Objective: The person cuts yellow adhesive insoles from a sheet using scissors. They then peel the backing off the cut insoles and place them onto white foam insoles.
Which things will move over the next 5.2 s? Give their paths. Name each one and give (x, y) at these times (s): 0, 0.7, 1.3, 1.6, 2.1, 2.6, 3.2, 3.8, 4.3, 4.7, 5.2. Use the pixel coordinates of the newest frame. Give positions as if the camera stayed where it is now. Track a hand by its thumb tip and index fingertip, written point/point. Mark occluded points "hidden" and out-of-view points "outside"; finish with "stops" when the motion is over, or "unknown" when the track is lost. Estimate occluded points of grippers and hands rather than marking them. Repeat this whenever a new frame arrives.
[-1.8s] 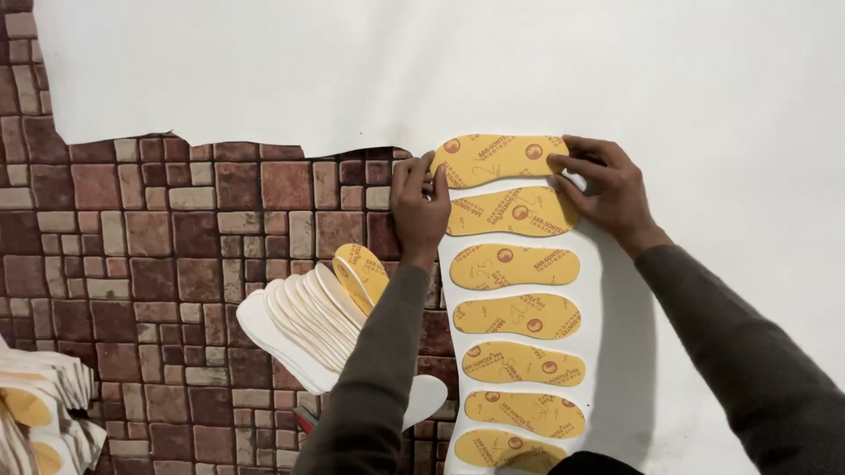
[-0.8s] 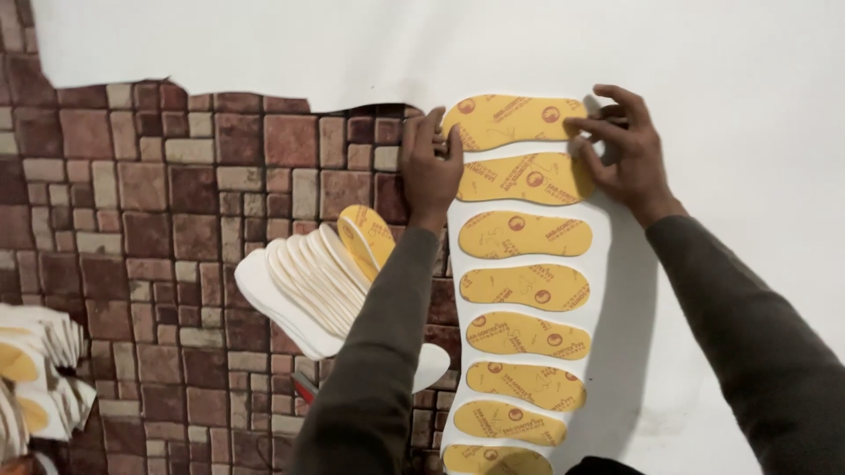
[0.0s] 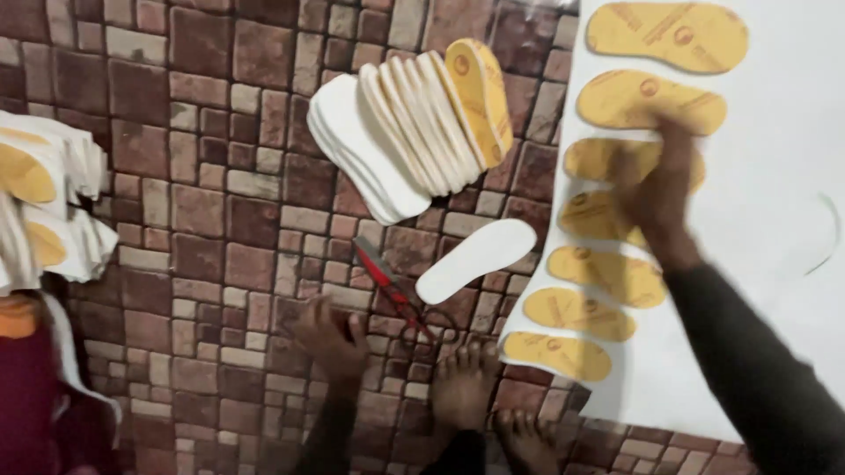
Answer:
red-handled scissors: (399, 296) (399, 296) (399, 300) (539, 414) (550, 445) (563, 437) (572, 444) (599, 426) (609, 419) (621, 413) (641, 402)
single white foam insole: (475, 260) (323, 232) (300, 227) stops
white strip with a row of yellow insoles: (614, 165) (614, 165) (614, 165) (614, 165) (614, 165) (614, 165) (614, 165) (614, 165) (573, 226) (575, 229) (578, 232)
left hand: (353, 317)/(327, 297) (358, 321)/(333, 305) (355, 319)/(330, 304) (447, 308)/(450, 296) (578, 383)/(620, 377) (587, 373)/(607, 373) (604, 399)/(604, 391) (564, 356)/(628, 348) (575, 363)/(626, 350) (574, 364)/(618, 359) (576, 374)/(620, 363)
right hand: (630, 143)/(653, 108) (353, 297)/(326, 255) (428, 373)/(424, 318) (509, 443)/(527, 402) (550, 469)/(531, 457) (570, 455)/(537, 443) (576, 465)/(543, 465) (607, 440)/(583, 467) (619, 436)/(590, 447) (631, 428)/(605, 454) (653, 426)/(608, 436)

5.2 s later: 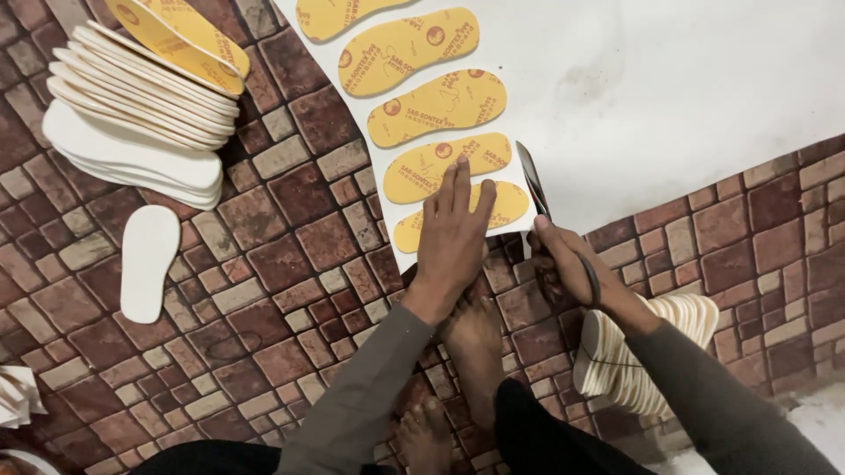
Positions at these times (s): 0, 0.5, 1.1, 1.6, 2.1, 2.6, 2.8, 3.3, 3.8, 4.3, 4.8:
red-handled scissors: (543, 211) (535, 173) (530, 153) (530, 133) (534, 117) (523, 89) (515, 70) (510, 32) outside outside outside
white strip with a row of yellow insoles: (433, 106) (432, 101) (428, 98) (428, 94) (425, 91) (424, 83) (417, 77) (407, 55) (391, 30) (393, 19) (393, 7)
left hand: (471, 229)/(487, 187) (472, 228)/(492, 186) (467, 232)/(491, 188) (465, 231)/(491, 187) (461, 232)/(489, 189) (463, 239)/(491, 192) (459, 245)/(489, 197) (453, 254)/(482, 193) (460, 261)/(477, 192) (444, 261)/(473, 194) (447, 258)/(476, 200)
right hand: (532, 220)/(524, 263) (505, 158)/(489, 192) (492, 143)/(480, 173) (501, 118)/(469, 173) (529, 116)/(541, 170) (507, 82)/(528, 139) (495, 67)/(521, 127) (500, 37)/(514, 90) outside/(447, 54) outside/(418, 10) outside

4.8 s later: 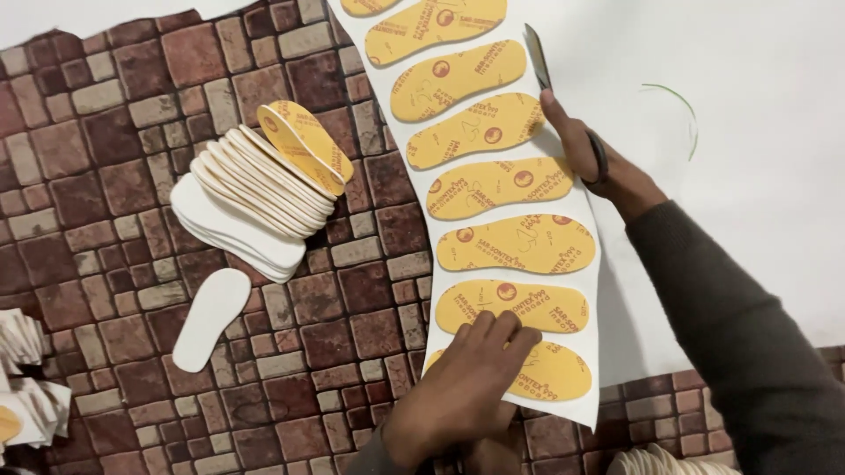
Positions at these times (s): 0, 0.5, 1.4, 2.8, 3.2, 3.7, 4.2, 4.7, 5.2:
red-handled scissors: (549, 90) (545, 71) (536, 41) outside outside outside outside outside outside
white strip with a row of yellow insoles: (496, 178) (492, 176) (467, 116) (454, 85) (455, 81) (458, 74) (448, 73) (435, 47) (435, 45)
left hand: (500, 397)/(536, 348) (496, 377)/(525, 338) (412, 49)/(374, 9) (411, 47)/(372, 1) (408, 45)/outside (410, 44)/outside (408, 46)/(371, 5) stops
right hand: (545, 95)/(499, 130) (530, 73)/(511, 117) (524, 41)/(538, 92) outside/(521, 30) outside/(506, 5) outside outside outside outside

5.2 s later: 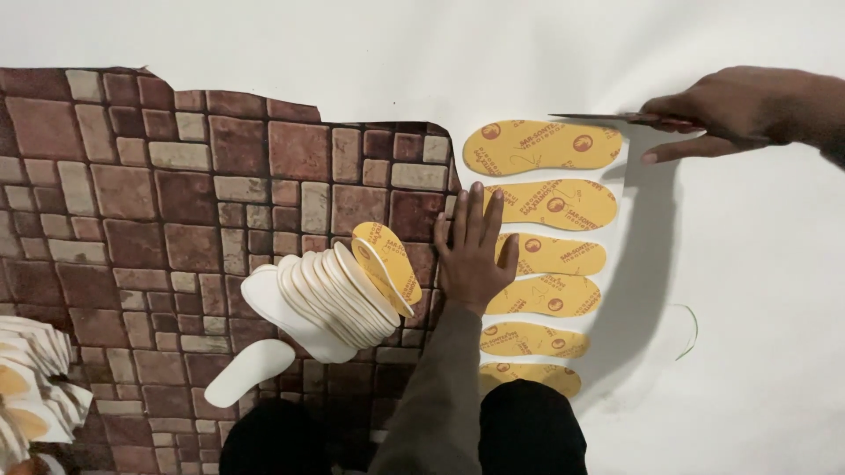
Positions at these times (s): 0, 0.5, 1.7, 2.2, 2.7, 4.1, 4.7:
red-handled scissors: (640, 120) (617, 116) (538, 100) (495, 117) (571, 223) (599, 326) (600, 332)
white strip with a row of yellow insoles: (547, 268) (545, 269) (540, 271) (537, 282) (531, 302) (516, 335) (516, 339)
left hand: (516, 234)/(499, 194) (516, 234)/(497, 194) (511, 235)/(494, 195) (509, 235)/(491, 195) (511, 239)/(493, 203) (480, 318)/(473, 294) (481, 321)/(478, 299)
right hand: (648, 161)/(669, 141) (617, 154)/(611, 121) (570, 133)/(577, 96) (528, 137)/(511, 116) (564, 245)/(583, 240) (570, 331)/(584, 317) (569, 336)/(579, 326)

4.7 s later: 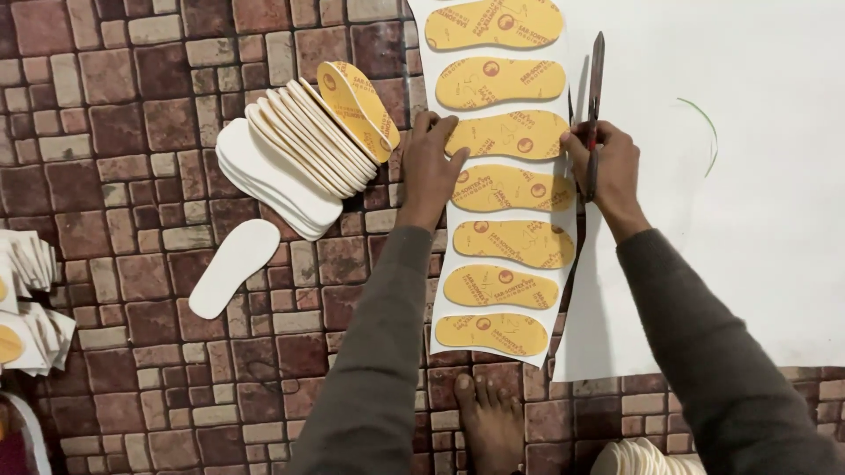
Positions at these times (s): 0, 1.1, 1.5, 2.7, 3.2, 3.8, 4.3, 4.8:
red-handled scissors: (593, 121) (467, 337) (433, 322) (404, 357) (418, 349) (373, 349) (364, 339) (352, 333)
white strip with a row of yellow insoles: (508, 165) (503, 196) (476, 200) (408, 216) (414, 214) (411, 215) (406, 219) (407, 223)
left hand: (467, 152)/(457, 122) (406, 324)/(404, 319) (368, 335)/(370, 339) (297, 334)/(303, 325) (308, 329)/(308, 319) (309, 329)/(308, 319) (302, 337)/(306, 329) (306, 343)/(311, 336)
right hand: (561, 136)/(573, 133) (503, 361)/(487, 340) (434, 357)/(443, 328) (382, 380)/(398, 391) (409, 363)/(431, 384) (365, 365)/(406, 386) (355, 355)/(403, 369) (335, 347)/(386, 362)

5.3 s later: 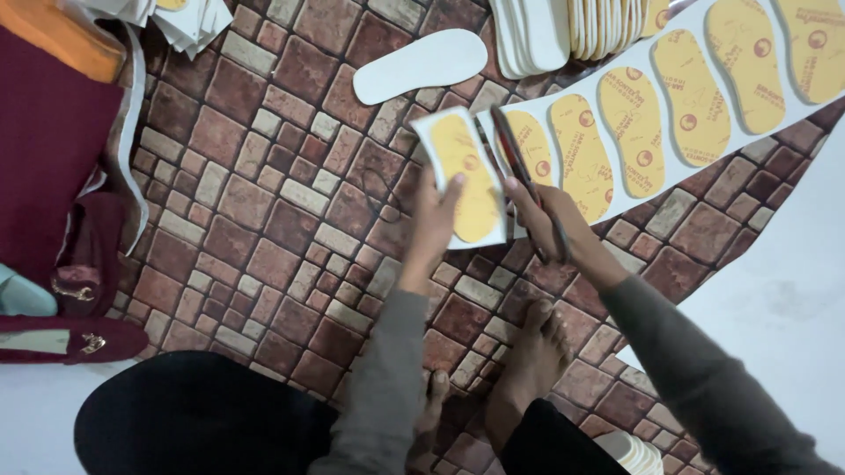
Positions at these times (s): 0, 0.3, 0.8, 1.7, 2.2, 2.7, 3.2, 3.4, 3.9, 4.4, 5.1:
red-handled scissors: (519, 174) (538, 235) (508, 228) (563, 185) (505, 230) (507, 247) (557, 253) (545, 311) (541, 269) (543, 261) (548, 222)
white strip with a row of yellow insoles: (667, 112) (667, 112) (667, 112) (645, 137) (658, 132) (666, 138) (653, 126) stops
yellow insole on white backing piece: (462, 178) (384, 167) (388, 176) stops
left hand: (465, 172)/(455, 160) (405, 174)/(357, 154) (476, 211)/(477, 199) (523, 186)/(525, 148) (483, 208)/(483, 194) (499, 217)/(496, 224) (527, 185)/(515, 189) (522, 177)/(506, 179) (515, 187)/(507, 181) (519, 181)/(513, 181) (515, 186)/(512, 187)
right hand: (503, 182)/(521, 219) (532, 252)/(539, 240) (527, 258)/(535, 243) (542, 222)/(565, 213) (524, 262)/(535, 248) (538, 267)/(544, 263) (524, 265)/(541, 279) (524, 323)/(529, 370) (520, 260)/(514, 287) (531, 266)/(534, 302) (522, 218)/(526, 262)

